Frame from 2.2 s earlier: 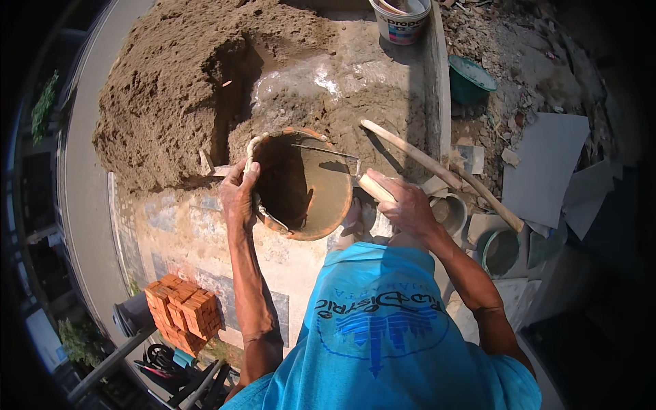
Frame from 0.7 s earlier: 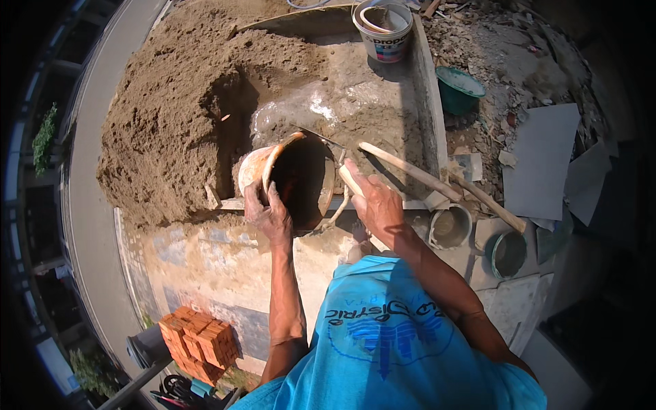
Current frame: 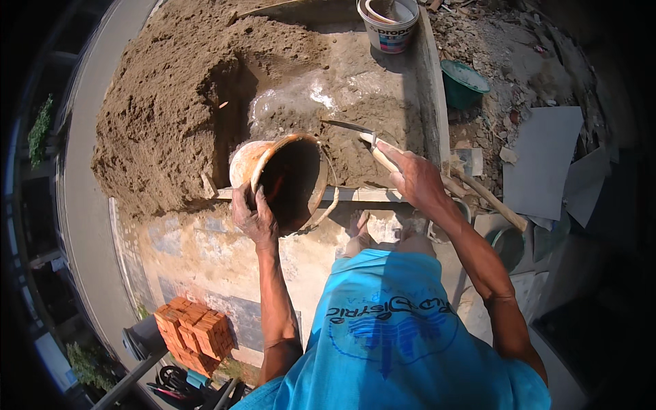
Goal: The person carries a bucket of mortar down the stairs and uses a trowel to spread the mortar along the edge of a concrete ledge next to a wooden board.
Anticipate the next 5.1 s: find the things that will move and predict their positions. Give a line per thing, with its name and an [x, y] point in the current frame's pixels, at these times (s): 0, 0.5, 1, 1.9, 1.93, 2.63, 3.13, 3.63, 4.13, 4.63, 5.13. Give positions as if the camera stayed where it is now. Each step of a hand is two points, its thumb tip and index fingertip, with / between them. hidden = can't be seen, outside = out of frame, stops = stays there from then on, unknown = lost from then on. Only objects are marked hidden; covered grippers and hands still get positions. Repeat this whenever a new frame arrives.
orange mortar-stained bucket: [283, 184] [296, 186] [298, 190] [307, 181] [309, 182] [316, 183] [314, 184] [304, 174] [289, 165] [295, 168] [302, 178]
trowel with wooden handle: [367, 133] [357, 132] [350, 145] [334, 163] [332, 158] [325, 156] [313, 163] [318, 189] [303, 212] [312, 204] [314, 155]
left hand: [260, 187]/[253, 183] [260, 178]/[252, 172] [270, 174]/[261, 165] [273, 170]/[265, 164] [275, 170]/[267, 163] [270, 168]/[267, 161] [262, 168]/[257, 157] [250, 177]/[242, 167] [242, 185]/[236, 179] [250, 183]/[241, 176] [254, 180]/[246, 172]
right hand: [397, 172]/[382, 140] [406, 174]/[380, 146] [404, 177]/[373, 157] [371, 196]/[354, 171] [369, 194]/[351, 169] [354, 191]/[339, 168] [346, 196]/[335, 176] [362, 222]/[345, 195] [347, 252]/[326, 224] [346, 227]/[328, 200] [349, 193]/[331, 166]

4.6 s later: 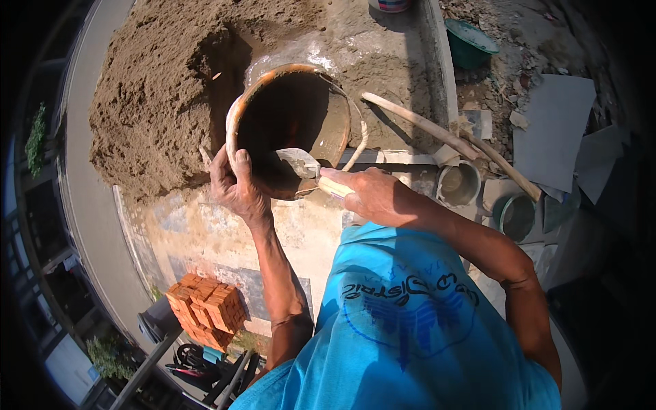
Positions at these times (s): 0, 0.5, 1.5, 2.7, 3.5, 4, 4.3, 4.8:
orange mortar-stained bucket: [288, 131] [298, 141] [302, 142] [308, 141] [301, 140] [296, 141] stops
trowel with wooden handle: [310, 168] [310, 116] [310, 134] [297, 118] [321, 127] [319, 134] [313, 136] [315, 149]
left hand: [240, 151]/[231, 144] [244, 147]/[237, 140] [245, 140]/[238, 132] [254, 135]/[250, 129] [251, 135]/[245, 132] [241, 138]/[235, 131] stops
right hand: [348, 192]/[327, 163] [350, 154]/[329, 126] [355, 170]/[334, 148] [343, 154]/[314, 129] [350, 160]/[336, 136] [357, 166]/[333, 141] [354, 167]/[326, 141] [355, 173]/[326, 151]

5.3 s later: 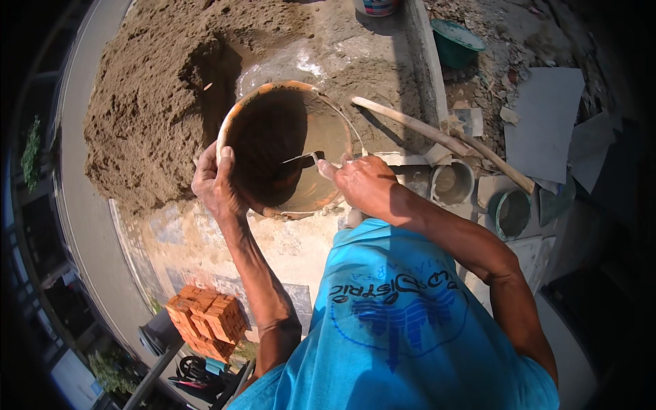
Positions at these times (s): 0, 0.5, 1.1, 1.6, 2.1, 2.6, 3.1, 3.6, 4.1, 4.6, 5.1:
orange mortar-stained bucket: [285, 149] [289, 150] [292, 151] [289, 153] [291, 157] [298, 156] [296, 156] [305, 172] [303, 159] [261, 181] [255, 182]
trowel with wooden handle: [309, 155] [285, 147] [291, 141] [302, 156] [304, 154] [307, 133] [316, 138] [319, 173] [309, 174] [345, 116] [362, 122]
left hand: [227, 147]/[223, 140] [230, 147]/[227, 139] [225, 152]/[223, 142] [227, 152]/[223, 143] [232, 155]/[228, 147] [238, 154]/[233, 146] [245, 152]/[239, 144] [286, 146]/[281, 135] [278, 143]/[274, 129] [218, 187]/[216, 183] [213, 191]/[210, 188]
right hand: [348, 179]/[323, 157] [327, 170]/[300, 152] [337, 164]/[318, 149] [349, 167]/[325, 156] [351, 169]/[331, 158] [354, 160]/[337, 141] [351, 165]/[341, 152] [354, 184]/[352, 178] [347, 176]/[330, 175] [399, 169]/[378, 138] [386, 156]/[384, 138]

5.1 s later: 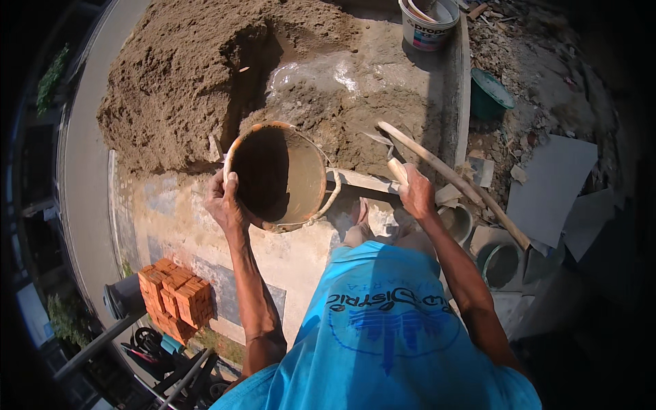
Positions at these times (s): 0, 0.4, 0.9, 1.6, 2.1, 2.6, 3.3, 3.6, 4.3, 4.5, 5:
orange mortar-stained bucket: [276, 176] [290, 169] [315, 175] [325, 180] [320, 167] [321, 164] [302, 151] [277, 140] [278, 165] [284, 169] [296, 173]
trowel with wooden handle: [390, 148] [389, 150] [401, 111] [373, 110] [364, 149] [352, 168] [351, 177] [372, 144] [370, 166] [368, 145] [406, 127]
left hand: [232, 173]/[229, 169] [246, 164]/[243, 160] [275, 166]/[272, 162] [295, 162]/[290, 155] [290, 141]/[285, 138] [295, 138]/[289, 131] [278, 134]/[269, 125] [233, 136]/[231, 134] [228, 174]/[231, 167] [231, 171]/[235, 163] [237, 169]/[238, 158]
right hand: [404, 186]/[406, 168] [392, 195]/[388, 186] [390, 173]/[384, 155] [396, 177]/[393, 151] [401, 195]/[385, 164] [387, 198]/[370, 170] [382, 206]/[366, 185] [399, 199]/[396, 167] [402, 195]/[402, 178] [404, 182]/[403, 160] [411, 169]/[417, 152]

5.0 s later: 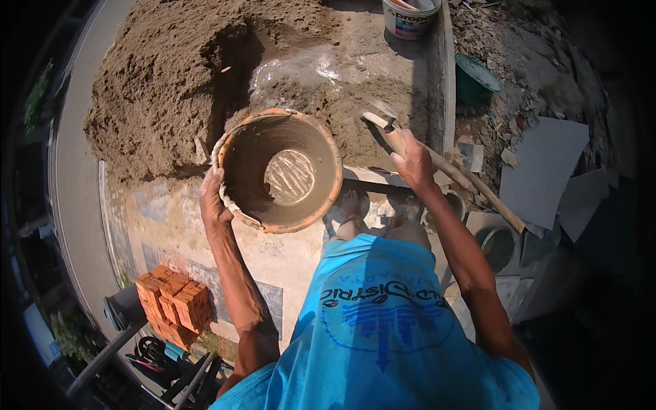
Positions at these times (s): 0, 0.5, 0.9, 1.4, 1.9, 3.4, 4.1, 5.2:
orange mortar-stained bucket: [279, 171] [289, 176] [298, 180] [275, 159] [303, 155] [305, 159] [307, 175] [310, 171]
trowel with wooden handle: [387, 116] [359, 119] [334, 121] [383, 162] [338, 124] [342, 137] [334, 130] [331, 165]
left hand: [219, 173]/[220, 161] [237, 165]/[238, 156] [249, 158]/[256, 151] [222, 156]/[226, 148] [256, 149]/[255, 143] [265, 141]/[266, 136] [275, 143]/[276, 137] [277, 139]/[279, 130]
right hand: [396, 157]/[400, 140] [389, 167]/[390, 149] [382, 157]/[375, 133] [434, 180]/[423, 159] [368, 185]/[362, 145] [384, 183]/[364, 151] [382, 165]/[356, 143] [361, 197]/[345, 173]

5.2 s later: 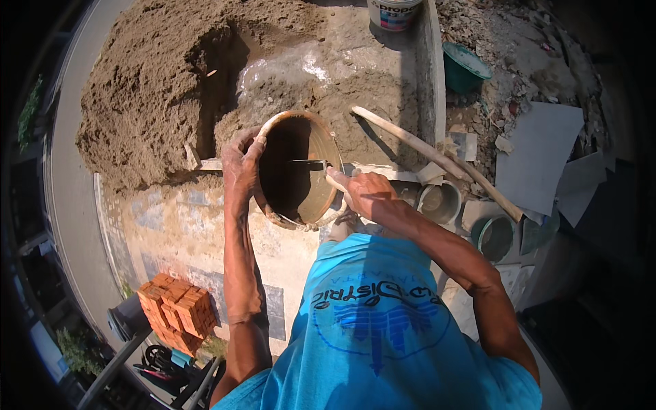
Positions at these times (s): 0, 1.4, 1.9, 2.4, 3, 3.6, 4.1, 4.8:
orange mortar-stained bucket: [298, 169] [290, 166] [247, 179] [259, 170] [305, 168] [341, 160] [335, 164] [292, 160]
trowel with wooden handle: [320, 162] [306, 199] [375, 98] [356, 118] [337, 84] [277, 148] [280, 163] [341, 157]
left hand: [263, 139]/[264, 130] [259, 152]/[253, 146] [200, 188]/[201, 186] [212, 189]/[210, 189] [279, 186]/[272, 185] [271, 167]/[304, 178] [301, 177]/[304, 186] [260, 178]/[261, 189]
right hand: [352, 193]/[334, 169] [344, 220]/[324, 200] [394, 180]/[399, 142] [364, 172]/[363, 165] [330, 153]/[326, 141] [312, 199]/[314, 182] [314, 211]/[315, 196] [373, 201]/[361, 169]

